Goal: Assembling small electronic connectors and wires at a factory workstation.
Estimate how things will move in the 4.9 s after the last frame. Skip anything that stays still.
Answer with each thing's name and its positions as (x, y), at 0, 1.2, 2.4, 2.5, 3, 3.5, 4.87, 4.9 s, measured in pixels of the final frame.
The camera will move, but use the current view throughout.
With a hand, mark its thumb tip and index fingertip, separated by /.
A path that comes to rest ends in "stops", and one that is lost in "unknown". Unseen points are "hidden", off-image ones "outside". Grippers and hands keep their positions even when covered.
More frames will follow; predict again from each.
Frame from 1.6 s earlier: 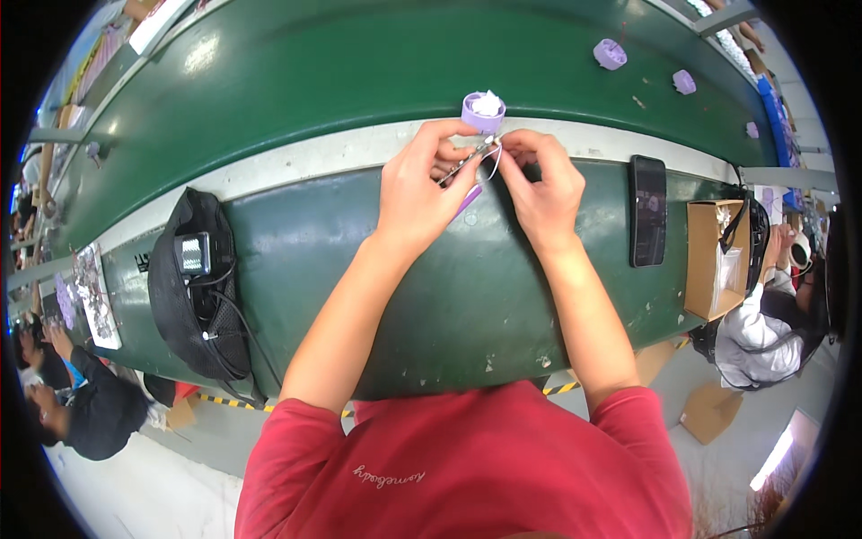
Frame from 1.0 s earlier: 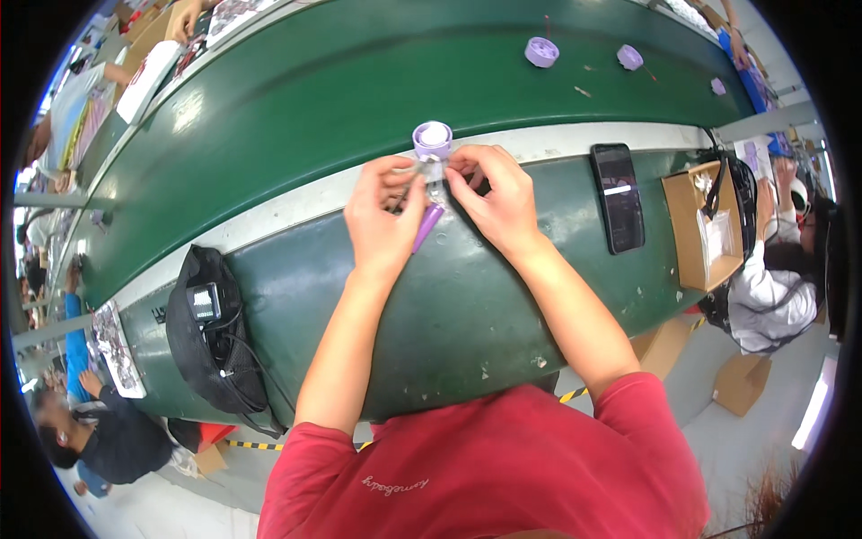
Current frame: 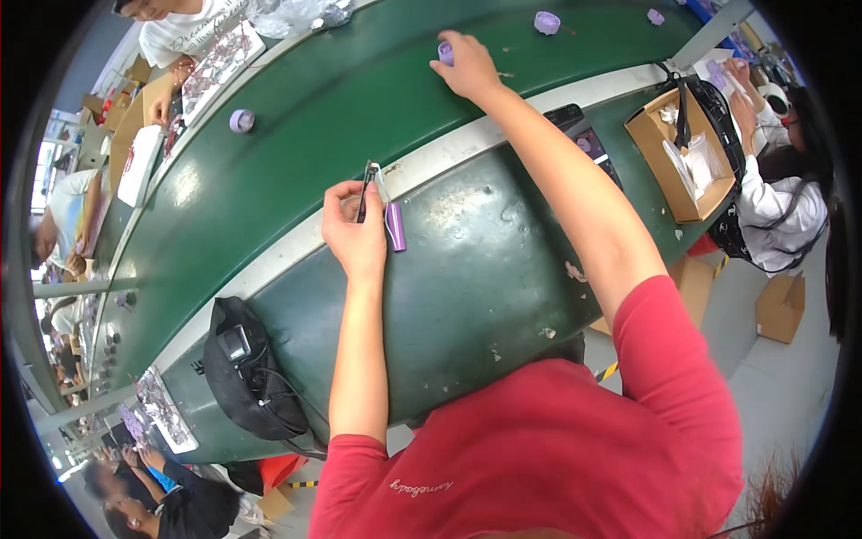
purple mini fan with white blades: (446, 53) (451, 154) (396, 149) (393, 149) (390, 153) stops
left hand: (369, 185)/(360, 187) (370, 190)/(357, 191) (392, 192)/(381, 187) (391, 191)/(380, 187) (396, 192)/(380, 178) stops
right hand: (429, 65)/(443, 29) (438, 172)/(451, 132) (412, 175)/(411, 166) (411, 172)/(407, 162) (413, 174)/(419, 157) stops

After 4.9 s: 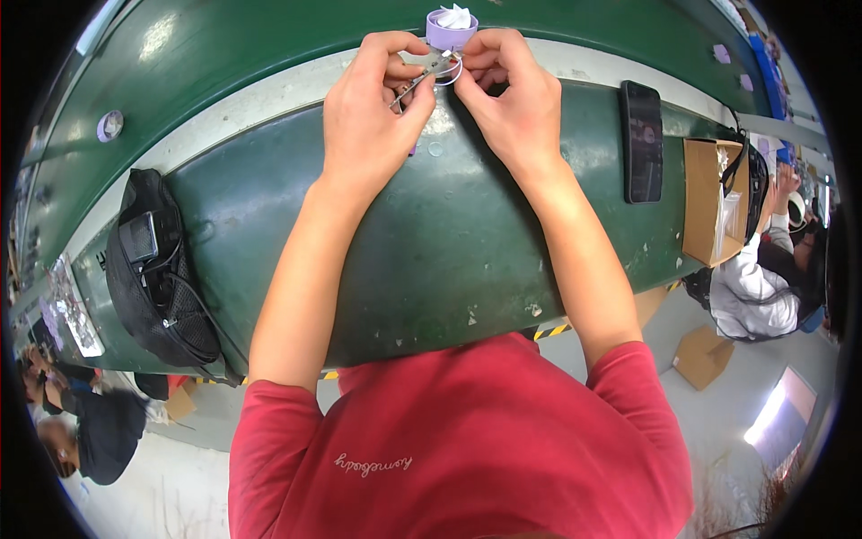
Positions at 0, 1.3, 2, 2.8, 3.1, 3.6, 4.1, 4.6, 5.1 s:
circuit board with wired purple battery: (424, 84) (429, 84) (434, 85) (427, 74) (394, 78) (406, 88) (399, 83) (390, 84) (401, 87)
purple mini fan with white blades: (451, 27) (446, 29) (448, 33) (443, 32) outside stops
purple mini fan with white blades: outside outside outside outside outside outside (533, 0) (478, 40) (482, 39)
left hand: (433, 80)/(416, 49) (435, 82)/(429, 49) (439, 86)/(435, 49) (435, 77)/(423, 41) (389, 52)/(359, 27) (400, 63)/(377, 39) (401, 54)/(379, 35) (392, 60)/(374, 41) (407, 67)/(392, 56)
right hand: (457, 68)/(473, 49) (458, 68)/(476, 48) (459, 68)/(479, 48) (458, 70)/(476, 54) (461, 90)/(485, 90) (495, 64)/(491, 28) (517, 0)/outside (498, 54)/(513, 32) (482, 102)/(477, 81)

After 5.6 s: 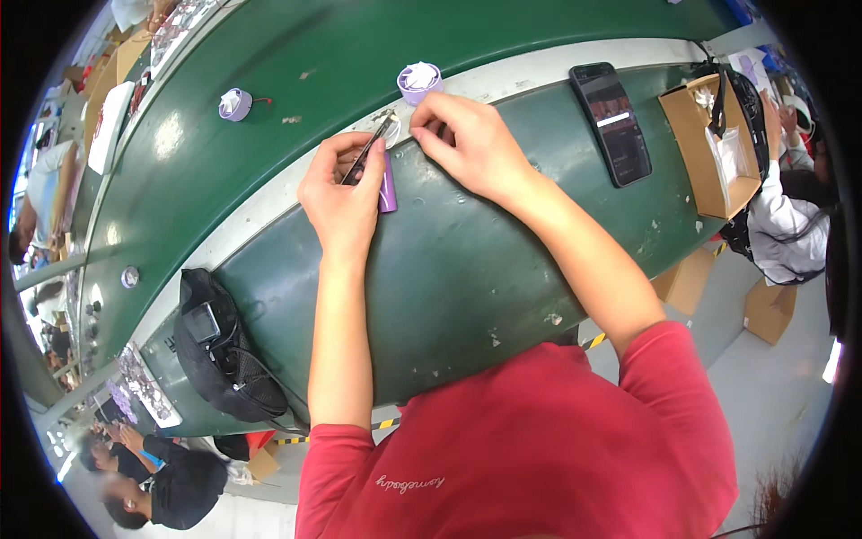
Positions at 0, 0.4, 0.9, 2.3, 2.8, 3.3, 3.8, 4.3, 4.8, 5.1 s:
purple mini fan with white blades: (419, 82) (415, 81) (415, 81) (412, 81) (419, 79) (345, 20) stops
right hand: (418, 131)/(422, 124) (413, 125)/(419, 109) (417, 123)/(422, 109) (419, 124)/(423, 114) (423, 128)/(434, 108) (417, 123)/(419, 103) (408, 124)/(416, 114) stops

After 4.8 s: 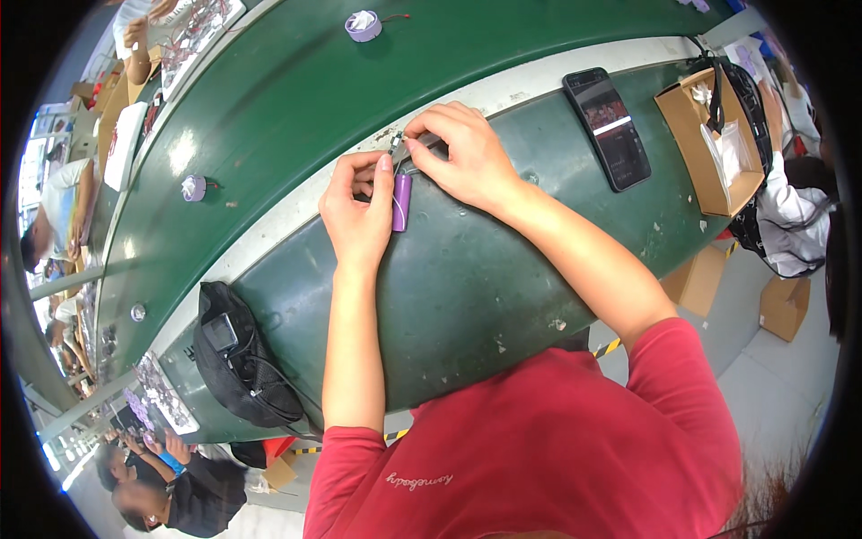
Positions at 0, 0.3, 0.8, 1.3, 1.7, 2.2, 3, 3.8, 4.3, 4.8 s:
left hand: (387, 158)/(381, 157) (389, 158)/(383, 157) (382, 154)/(373, 152) (166, 454)/(182, 428) (198, 465)/(218, 450) (195, 467)/(226, 465) (145, 492)/(180, 514) outside/(495, 493) outside outside
right hand: (414, 144)/(418, 136) (415, 145)/(420, 136) (427, 142)/(430, 133) (440, 125)/(441, 116) (438, 136)/(440, 128) (436, 138)/(437, 131) (431, 138)/(432, 128) (445, 133)/(448, 128) (462, 109)/(460, 106) (463, 105)/(463, 103)

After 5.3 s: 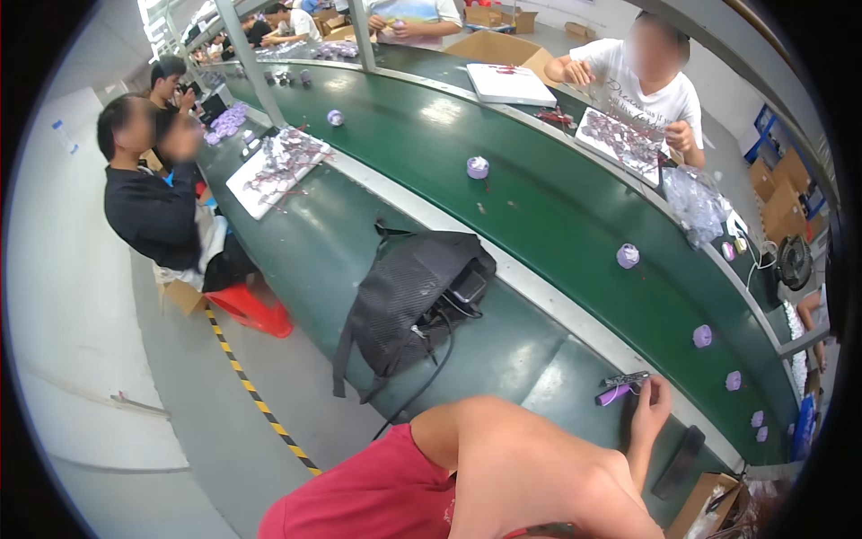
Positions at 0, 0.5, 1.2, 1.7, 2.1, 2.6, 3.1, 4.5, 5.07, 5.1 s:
left hand: outside outside outside outside outside outside/(690, 538) outside/(678, 528) outside outside outside
right hand: (647, 383)/(647, 381) (646, 387)/(648, 384) (645, 385)/(647, 381) (644, 386)/(646, 383) (644, 384)/(647, 380) (643, 385)/(646, 382) (643, 387)/(646, 384) (635, 381)/(640, 378) (650, 344)/(661, 326) (649, 333)/(658, 311)

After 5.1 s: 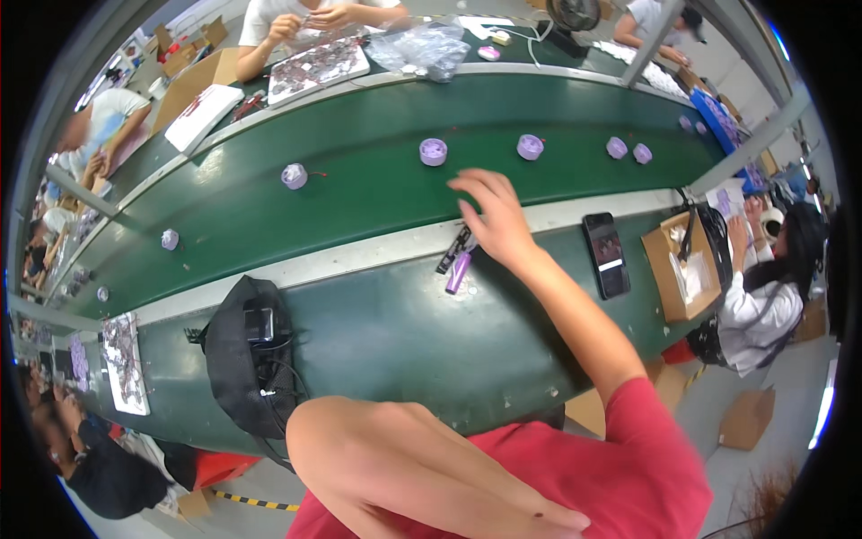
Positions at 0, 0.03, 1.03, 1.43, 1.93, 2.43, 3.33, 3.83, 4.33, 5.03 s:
purple mini fan with white blades: (432, 151) (432, 151) (505, 214) (495, 211) (483, 209) (485, 209) (478, 219) stops
left hand: outside/(573, 538) outside (711, 392)/(695, 392) (651, 403)/(648, 387) (433, 249)/(420, 227) (443, 247)/(434, 241) (451, 251)/(440, 231) (455, 254)/(450, 238) stops
right hand: (468, 201)/(460, 179) (458, 192)/(445, 170) (495, 207)/(512, 193) (505, 248)/(501, 240) (478, 240)/(477, 231) (475, 234)/(475, 225) (469, 239)/(473, 232) stops

